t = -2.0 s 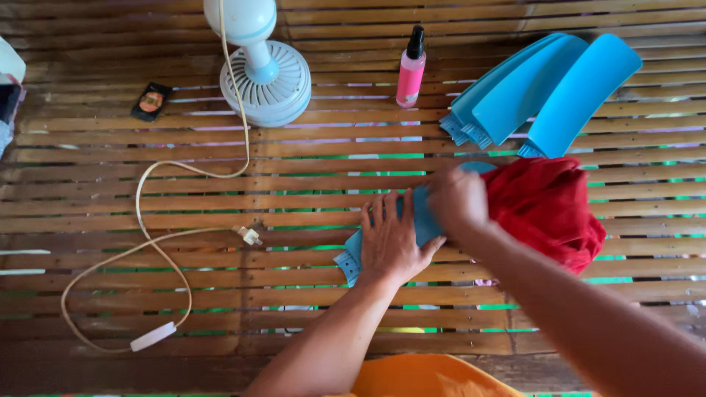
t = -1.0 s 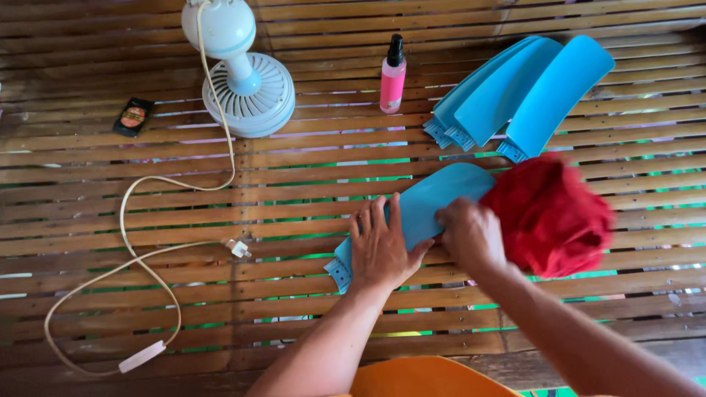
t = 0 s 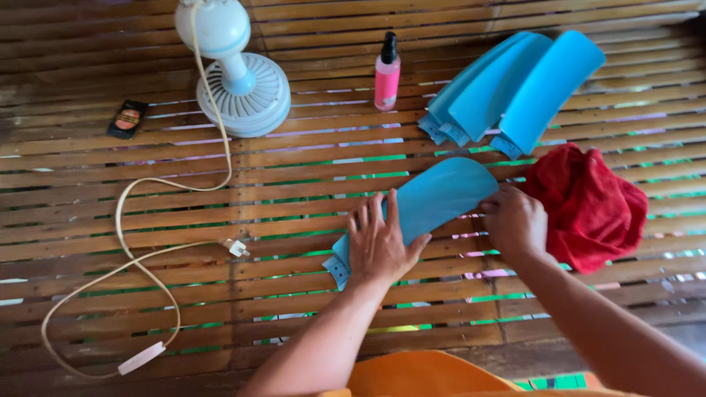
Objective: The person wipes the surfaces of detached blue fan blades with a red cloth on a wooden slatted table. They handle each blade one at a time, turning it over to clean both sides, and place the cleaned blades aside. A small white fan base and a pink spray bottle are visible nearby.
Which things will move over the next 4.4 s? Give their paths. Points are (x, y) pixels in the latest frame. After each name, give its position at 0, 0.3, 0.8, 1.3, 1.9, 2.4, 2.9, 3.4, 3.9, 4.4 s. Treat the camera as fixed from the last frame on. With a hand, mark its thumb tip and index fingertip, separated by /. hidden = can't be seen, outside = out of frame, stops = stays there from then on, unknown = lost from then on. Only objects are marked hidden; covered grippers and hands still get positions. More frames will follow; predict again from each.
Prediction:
blue fan blade: (415, 210) (417, 203) (434, 202) (439, 205) (435, 202) (430, 208) (444, 194) stops
red cloth: (582, 207) (552, 211) (568, 204) (577, 215) (544, 222) (548, 221) (533, 234) (502, 244) (522, 246) (521, 244)
left hand: (426, 236)/(388, 189) (433, 231)/(396, 182) (380, 235)/(370, 228) (380, 239)/(372, 231) (380, 241)/(373, 229) (375, 243)/(374, 236) (382, 267)/(370, 243) (363, 253)/(369, 229) (376, 254)/(370, 223) (377, 250)/(370, 221)
right hand: (484, 211)/(480, 206) (463, 203)/(463, 200) (474, 189)/(473, 186) (462, 187)/(457, 186) (423, 202)/(418, 197) (433, 182)/(429, 179) (416, 216)/(418, 215) (378, 255)/(368, 247) (400, 241)/(389, 236) (405, 258)/(390, 250)

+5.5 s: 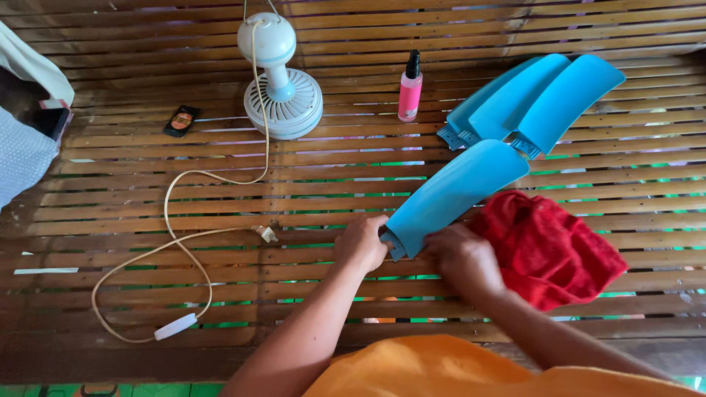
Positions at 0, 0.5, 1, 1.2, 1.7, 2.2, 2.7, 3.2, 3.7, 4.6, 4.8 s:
red cloth: (545, 249) (550, 239) (575, 212) (553, 233) (578, 219) (567, 218) (570, 231) (600, 230) (597, 210) (544, 236) (615, 213)
left hand: (391, 246)/(388, 222) (423, 263)/(391, 207) (420, 257)/(394, 212) stops
right hand: (436, 249)/(429, 246) (420, 209)/(418, 208) (474, 163)/(473, 159) (434, 203)/(428, 199) (476, 168)/(480, 171) (464, 178)/(462, 175) (466, 204)/(457, 202) (489, 189)/(486, 195) (504, 158)/(505, 161) (438, 236)/(429, 229) (510, 180)/(506, 181)

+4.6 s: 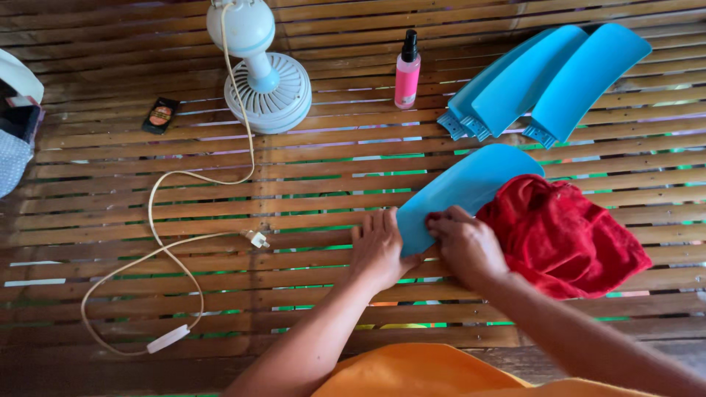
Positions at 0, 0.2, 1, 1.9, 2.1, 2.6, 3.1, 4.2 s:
red cloth: (557, 235) (636, 208) (571, 228) (553, 225) (545, 224) (553, 227) (556, 225) (620, 219)
right hand: (442, 235)/(432, 228) (520, 172)/(515, 174) (436, 218)/(437, 221) (448, 202)/(461, 199) (450, 199)/(462, 192) (428, 236)/(423, 232) (435, 213)/(420, 204) (529, 172)/(529, 165)

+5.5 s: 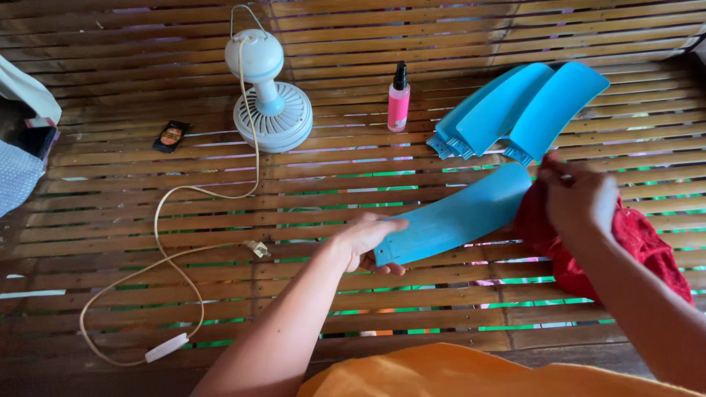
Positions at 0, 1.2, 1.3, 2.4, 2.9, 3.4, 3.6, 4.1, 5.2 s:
blue fan blade: (458, 218) (445, 207) (445, 207) (423, 231) (415, 232) (386, 244) (381, 245) (378, 242) (436, 219)
red cloth: (607, 245) (523, 239) (510, 239) (507, 236) (509, 232) (495, 228) (488, 231) (489, 235) (507, 244)
left hand: (404, 224)/(406, 232) (377, 232)/(369, 238) (379, 232)/(369, 235) (370, 235)/(356, 229) (373, 236)/(355, 228) (374, 235)/(357, 229) (373, 237)/(355, 227) stops
right hand: (545, 173)/(552, 160) (409, 227)/(398, 220) (395, 234)/(383, 226) (423, 231)/(408, 224) (419, 227)/(411, 223) (387, 229)/(378, 227) (384, 232)/(376, 231) (382, 233)/(374, 230) (399, 268)/(386, 257)

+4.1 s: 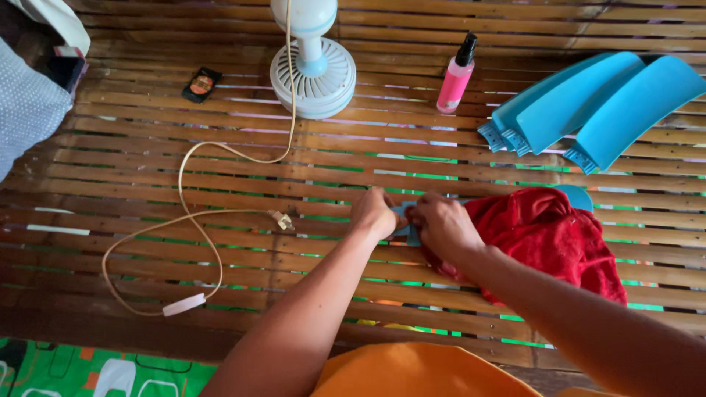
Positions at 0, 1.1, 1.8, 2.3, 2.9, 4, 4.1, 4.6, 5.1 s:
blue fan blade: (410, 226) (478, 213) (482, 211) (481, 209) (484, 211) (455, 219) (455, 218) (435, 222) (476, 223)
red cloth: (538, 243) (560, 257) (565, 252) (566, 245) (571, 257) (581, 261) (584, 260) (565, 256) (586, 255)
right hand: (419, 219)/(411, 214) (432, 259)/(420, 245) (422, 267)/(409, 241) (435, 267)/(416, 242) (431, 261)/(418, 235) (465, 217)/(469, 203) (463, 200)/(465, 194) (453, 189)/(463, 180) (501, 237)/(491, 200)

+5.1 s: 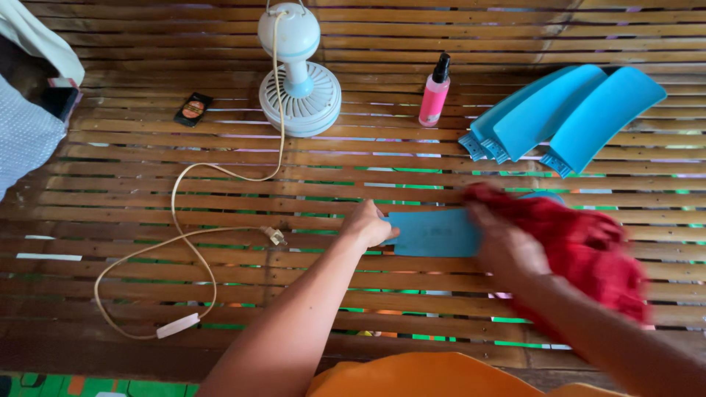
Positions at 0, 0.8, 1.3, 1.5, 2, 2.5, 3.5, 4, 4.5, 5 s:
blue fan blade: (463, 232) (466, 232) (466, 232) (471, 233) (477, 229) (477, 230) (475, 227) (476, 235) (480, 231) (477, 228)
red cloth: (568, 256) (598, 272) (608, 286) (618, 277) (628, 283) (616, 287) (611, 299) (613, 306) (625, 326) (614, 321)
left hand: (398, 233)/(381, 221) (396, 235)/(384, 236) (397, 236)/(378, 226) (396, 237)/(377, 227) (398, 235)/(381, 226) (401, 232)/(379, 216) (400, 230)/(384, 232) (401, 230)/(384, 227) stops
right hand: (487, 243)/(475, 208) (506, 223)/(489, 198) (481, 249)/(474, 222) (512, 225)/(511, 208) (536, 203)/(544, 185) (530, 201)/(538, 193) (525, 212)/(532, 203) (538, 219)/(542, 217) (543, 230)/(549, 218) (543, 211)/(535, 214)

